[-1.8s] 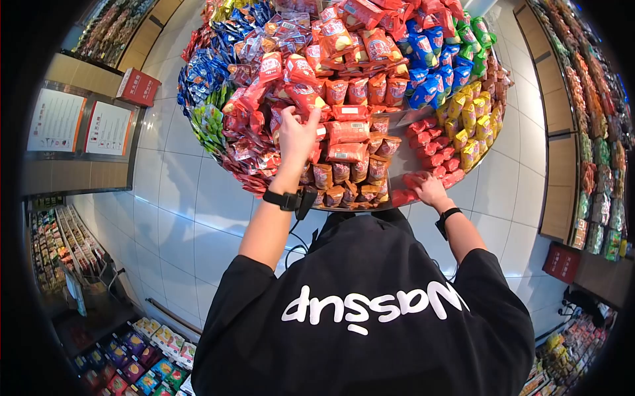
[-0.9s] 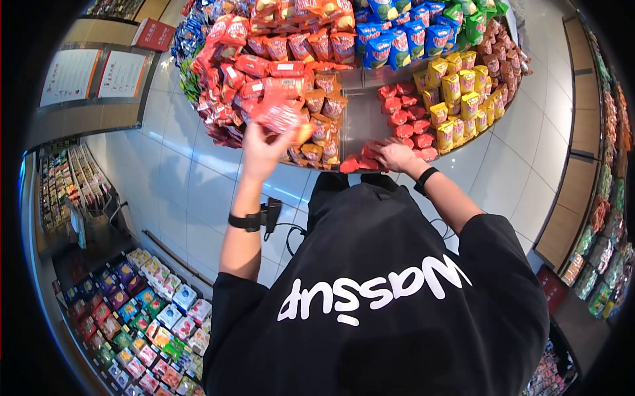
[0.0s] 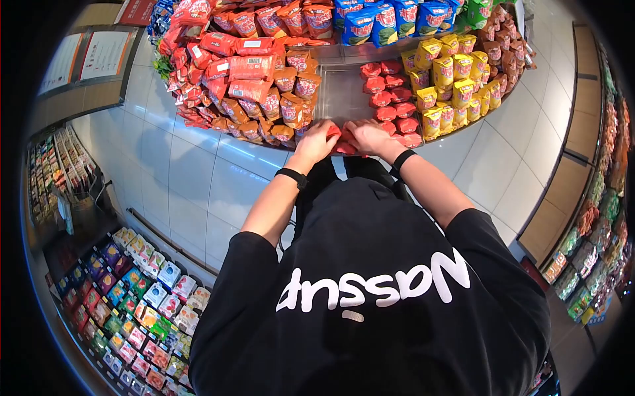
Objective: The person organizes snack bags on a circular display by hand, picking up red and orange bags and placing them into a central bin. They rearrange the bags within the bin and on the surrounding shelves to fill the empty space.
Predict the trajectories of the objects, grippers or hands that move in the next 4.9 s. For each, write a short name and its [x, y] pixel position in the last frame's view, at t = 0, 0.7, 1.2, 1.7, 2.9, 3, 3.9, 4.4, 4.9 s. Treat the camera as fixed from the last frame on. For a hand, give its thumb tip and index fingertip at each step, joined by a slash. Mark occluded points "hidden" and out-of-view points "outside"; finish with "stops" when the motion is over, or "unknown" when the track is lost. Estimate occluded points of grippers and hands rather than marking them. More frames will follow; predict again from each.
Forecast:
red snack bag: [334, 133] [345, 135] [346, 135] [348, 134] [329, 130] stops
red snack bag: [255, 46] [255, 46] [255, 46] [255, 46] [255, 46] [255, 46] [255, 46] [257, 46] [248, 65]
left hand: [334, 136]/[334, 124] [336, 143]/[337, 127] [341, 144]/[340, 126] [342, 141]/[342, 129] [355, 141]/[359, 124] [357, 143]/[359, 123] [237, 137]/[240, 126] [219, 132]/[223, 122] [221, 114]/[239, 101]
right hand: [350, 139]/[350, 128] [358, 138]/[349, 123] [359, 139]/[353, 122] [359, 140]/[357, 125] [375, 148]/[374, 142] [381, 144]/[379, 138] [284, 49]/[296, 47] [280, 38]/[293, 42] [287, 64]/[288, 66]

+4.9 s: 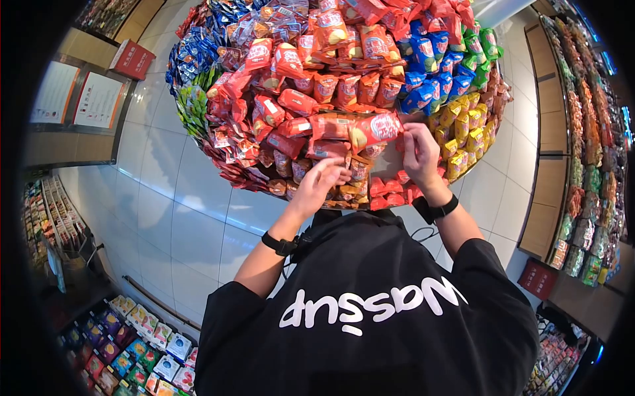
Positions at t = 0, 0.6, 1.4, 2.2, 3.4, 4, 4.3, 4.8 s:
red snack bag: [377, 130] [434, 177] [464, 184] [460, 175] [412, 180] [412, 181] [412, 178] [406, 180]
red snack bag: [332, 127] [332, 127] [352, 109] [422, 162] [402, 171] [396, 175] stops
left hand: [337, 172]/[344, 161] [420, 197]/[420, 174] [370, 128]/[355, 94] [419, 161]/[418, 147] [404, 181]/[400, 165] [397, 181]/[394, 164] [397, 180]/[390, 163] [395, 188]/[392, 169]
right hand: [406, 133]/[405, 134] [441, 173]/[431, 161] [472, 184]/[464, 174] [466, 173]/[456, 166] [412, 178]/[410, 171] [414, 176]/[406, 164] [415, 175]/[409, 162] [408, 183]/[404, 168]

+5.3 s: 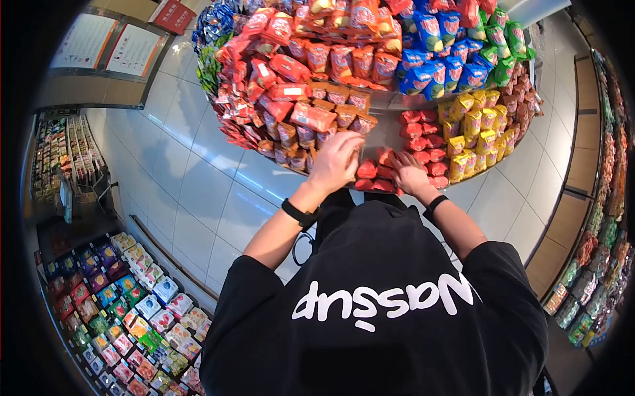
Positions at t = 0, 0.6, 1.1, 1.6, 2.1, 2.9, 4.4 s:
red snack bag: [314, 117] [315, 113] [350, 134] [391, 186] [403, 128] [404, 138] hidden
left hand: [356, 155]/[361, 140] [311, 126]/[315, 104] [341, 136]/[347, 113] [391, 189]/[393, 172] [325, 196]/[324, 185] [280, 171]/[280, 164] [272, 115]/[270, 91]
right hand: [393, 174]/[392, 156] [390, 166]/[392, 156] [400, 159]/[401, 151] [409, 184]/[398, 173] [405, 132]/[406, 122] [410, 148]/[410, 137] [350, 160]/[352, 147]

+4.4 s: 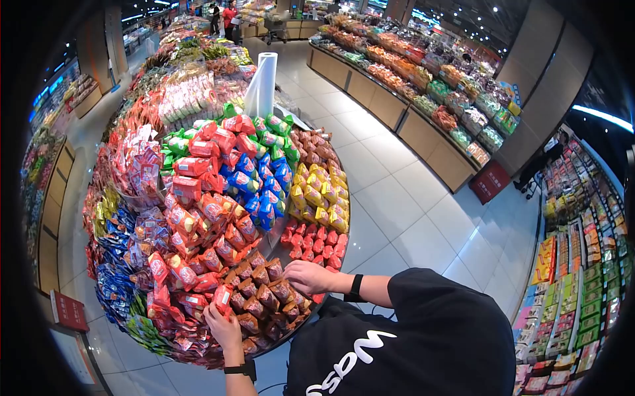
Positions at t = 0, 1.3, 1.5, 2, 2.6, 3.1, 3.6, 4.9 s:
red snack bag: [222, 297] [218, 307] [221, 309] [235, 314] [270, 268] [316, 226] [302, 237] [289, 276]
red snack bag: hidden hidden hidden hidden [258, 304] [291, 287] [299, 277] [300, 288]
left hand: [229, 317]/[213, 303] [226, 318]/[209, 311] [226, 323]/[211, 317] [237, 328]/[217, 317] [235, 300]/[238, 293] [281, 273]/[282, 271] [292, 268]/[290, 270] [313, 283]/[304, 280]
right hand: [294, 284]/[286, 278] [279, 292]/[269, 286] [273, 292]/[263, 286] [247, 314]/[228, 301] [277, 275]/[266, 268] [315, 231]/[314, 231] [303, 238]/[298, 228] [291, 275]/[285, 276]

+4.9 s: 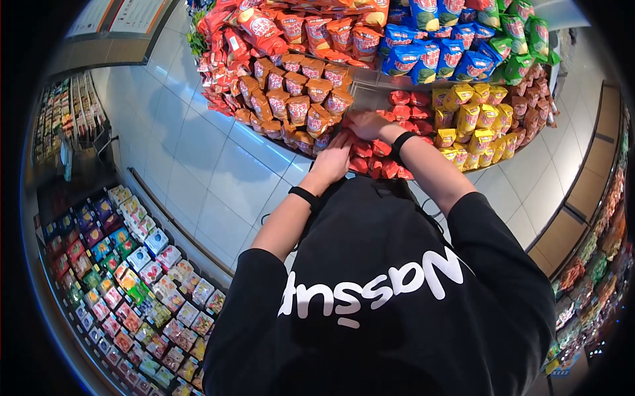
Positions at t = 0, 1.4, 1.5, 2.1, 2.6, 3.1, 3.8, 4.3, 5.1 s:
red snack bag: [260, 27] [260, 27] [260, 27] [260, 27] [257, 27] [252, 39] [396, 143] [436, 188] [451, 192]
red snack bag: [236, 45] [236, 45] [236, 45] [236, 45] [235, 42] [235, 41] [321, 132] [389, 106] [386, 108]
left hand: [347, 156]/[348, 142] [240, 149]/[242, 139] [230, 144]/[232, 135] [218, 64]/[213, 55] [240, 43]/[230, 45] [246, 46]/[232, 43] [318, 148]/[315, 129] [400, 117]/[383, 105] [395, 116]/[382, 102]
right hand: [350, 124]/[349, 116] [374, 122]/[381, 121] [375, 122]/[384, 123] [371, 118]/[377, 109] [256, 40]/[292, 38] [257, 40]/[280, 36] [425, 152]/[415, 139] [449, 190]/[443, 179] [461, 195]/[455, 187]

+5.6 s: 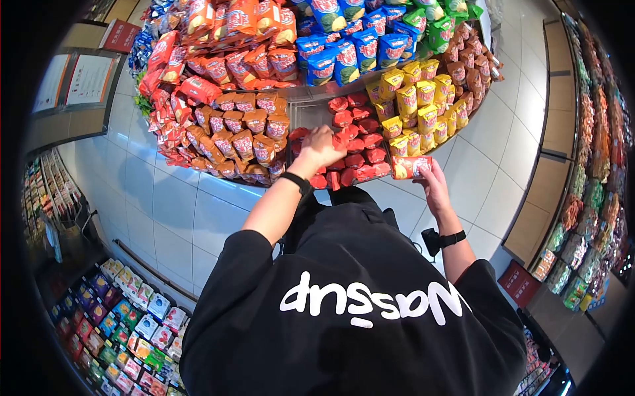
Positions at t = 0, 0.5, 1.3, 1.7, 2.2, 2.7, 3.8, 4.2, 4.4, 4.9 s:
red snack bag: [412, 167] [313, 121] [294, 136] [295, 140] [305, 137] [305, 137] hidden hidden hidden hidden
red snack bag: hidden hidden hidden [291, 172] [276, 176] [312, 177] [324, 112] hidden hidden hidden
left hand: [345, 152]/[330, 136] [338, 172]/[326, 148] [333, 177]/[318, 158] [312, 195]/[299, 179] [287, 176]/[283, 163] [300, 184]/[298, 153] [201, 199]/[194, 187] [165, 150]/[155, 142] [179, 125]/[164, 107] [182, 126]/[168, 103]
right hand: [421, 166]/[418, 158] [320, 126]/[320, 104] [311, 139]/[310, 129] [311, 138]/[311, 136] [304, 119]/[309, 118] [299, 157]/[304, 165] [329, 126]/[319, 114] [320, 136]/[313, 117] [308, 154]/[306, 135] [198, 114]/[198, 96]

